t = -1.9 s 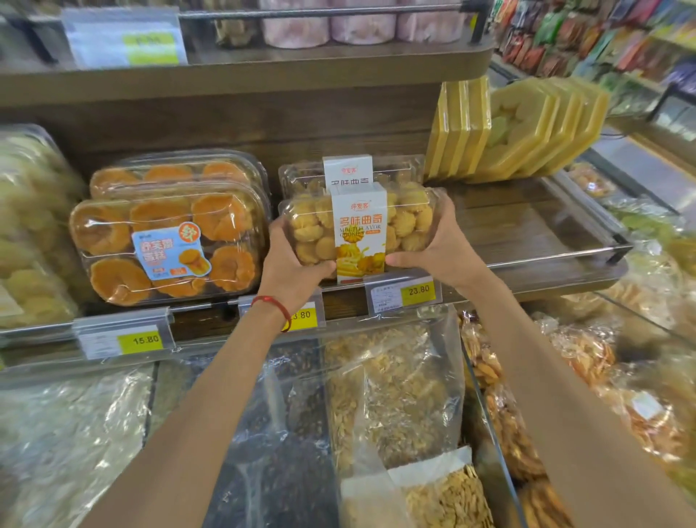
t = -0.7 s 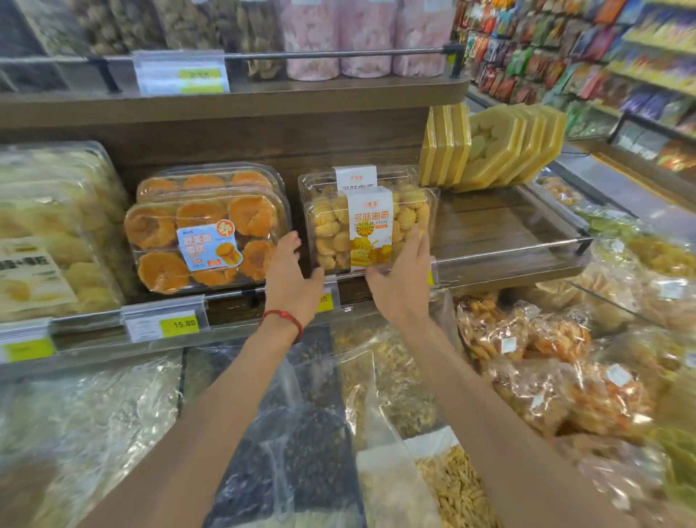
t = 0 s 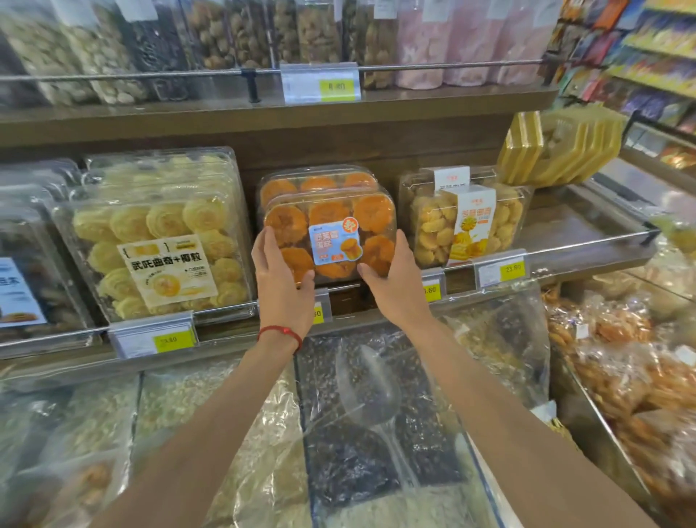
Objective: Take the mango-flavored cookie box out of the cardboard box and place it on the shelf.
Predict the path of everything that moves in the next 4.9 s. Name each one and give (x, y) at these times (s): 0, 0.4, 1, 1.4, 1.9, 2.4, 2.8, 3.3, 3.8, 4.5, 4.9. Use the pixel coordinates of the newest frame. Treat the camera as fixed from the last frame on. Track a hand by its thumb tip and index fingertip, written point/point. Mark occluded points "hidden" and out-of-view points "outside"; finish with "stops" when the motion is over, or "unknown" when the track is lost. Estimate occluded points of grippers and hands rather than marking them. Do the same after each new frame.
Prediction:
clear box of yellow butter cookies: (163, 257) (163, 257) (163, 257) (163, 257) (163, 257) (163, 257) (180, 254) (182, 253) (180, 249) (175, 251) (167, 257)
left hand: (309, 270)/(268, 226) (302, 273)/(256, 231) (301, 273)/(254, 235) (302, 284)/(256, 245) (202, 327)/(170, 287) (112, 319)/(67, 281) (122, 307)/(80, 273) (127, 301)/(88, 266) (127, 297)/(90, 261) (121, 304)/(83, 271) (114, 327)/(72, 282)
right hand: (357, 264)/(395, 227) (361, 261)/(396, 221) (358, 262)/(400, 219) (353, 277)/(394, 236) (255, 321)/(285, 271) (196, 313)/(247, 265) (189, 297)/(251, 248) (197, 303)/(243, 239) (200, 297)/(241, 242) (212, 297)/(259, 243) (216, 303)/(257, 251)

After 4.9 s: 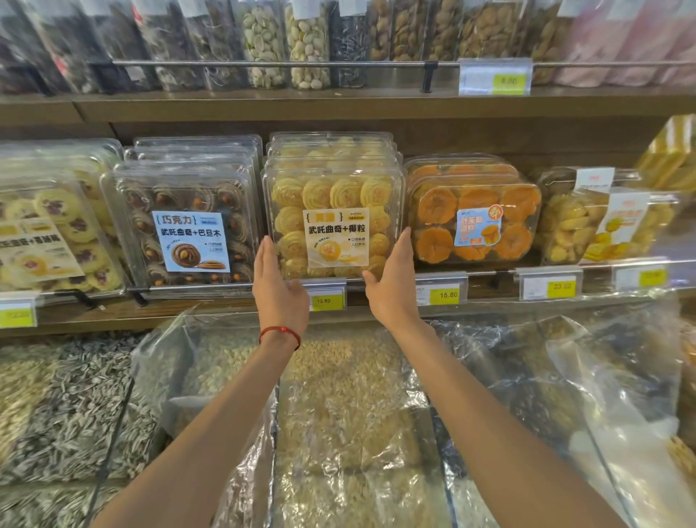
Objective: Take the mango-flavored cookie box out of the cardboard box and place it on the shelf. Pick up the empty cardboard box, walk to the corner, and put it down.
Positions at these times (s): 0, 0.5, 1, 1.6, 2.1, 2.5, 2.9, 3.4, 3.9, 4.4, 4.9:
left hand: (287, 282)/(261, 239) (216, 304)/(214, 266) (133, 273)/(103, 232) (152, 262)/(123, 227) (154, 259)/(129, 230) (145, 265)/(137, 253) (148, 264)/(142, 253) (154, 263)/(144, 250) (156, 278)/(128, 258) (168, 323)/(151, 292) (153, 466)/(177, 428)
right hand: (367, 272)/(410, 229) (292, 306)/(335, 266) (209, 278)/(257, 243) (229, 264)/(274, 231) (230, 258)/(273, 223) (226, 262)/(267, 228) (218, 272)/(255, 246) (221, 275)/(259, 245) (215, 281)/(250, 249) (221, 320)/(233, 294) (182, 510)/(198, 469)

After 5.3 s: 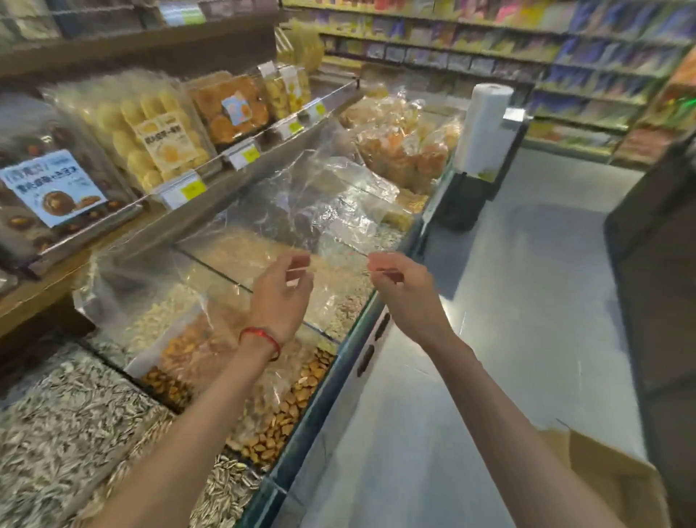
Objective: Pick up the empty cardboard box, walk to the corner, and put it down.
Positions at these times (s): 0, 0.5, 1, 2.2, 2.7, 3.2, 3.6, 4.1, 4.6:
open brown cardboard box: (604, 488) (604, 488) (604, 488) (604, 488) (610, 510) (657, 527) outside outside hidden
left hand: (306, 272)/(310, 255) (511, 382)/(523, 362) outside (622, 507)/(611, 494) (568, 503)/(566, 467) (603, 503)/(604, 464) (671, 502)/(685, 458) outside outside
right hand: (377, 275)/(367, 263) (627, 385)/(610, 361) outside outside outside outside outside outside unknown

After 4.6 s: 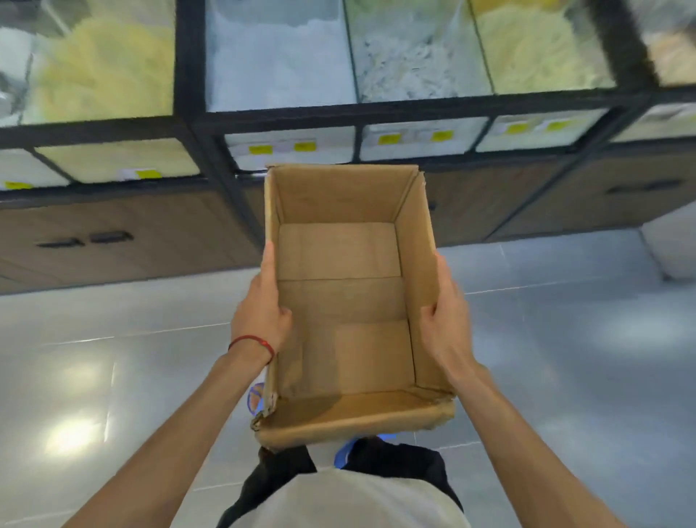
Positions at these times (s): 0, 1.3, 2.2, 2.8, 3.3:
open brown cardboard box: (350, 303) (692, 260) (635, 259) (598, 264) (605, 265)
left hand: (277, 310)/(266, 238) outside (653, 216)/(690, 198) (613, 229)/(636, 217) (612, 228)/(628, 222)
right hand: (434, 304)/(441, 251) outside outside (634, 285)/(653, 286) (640, 286)/(656, 285)

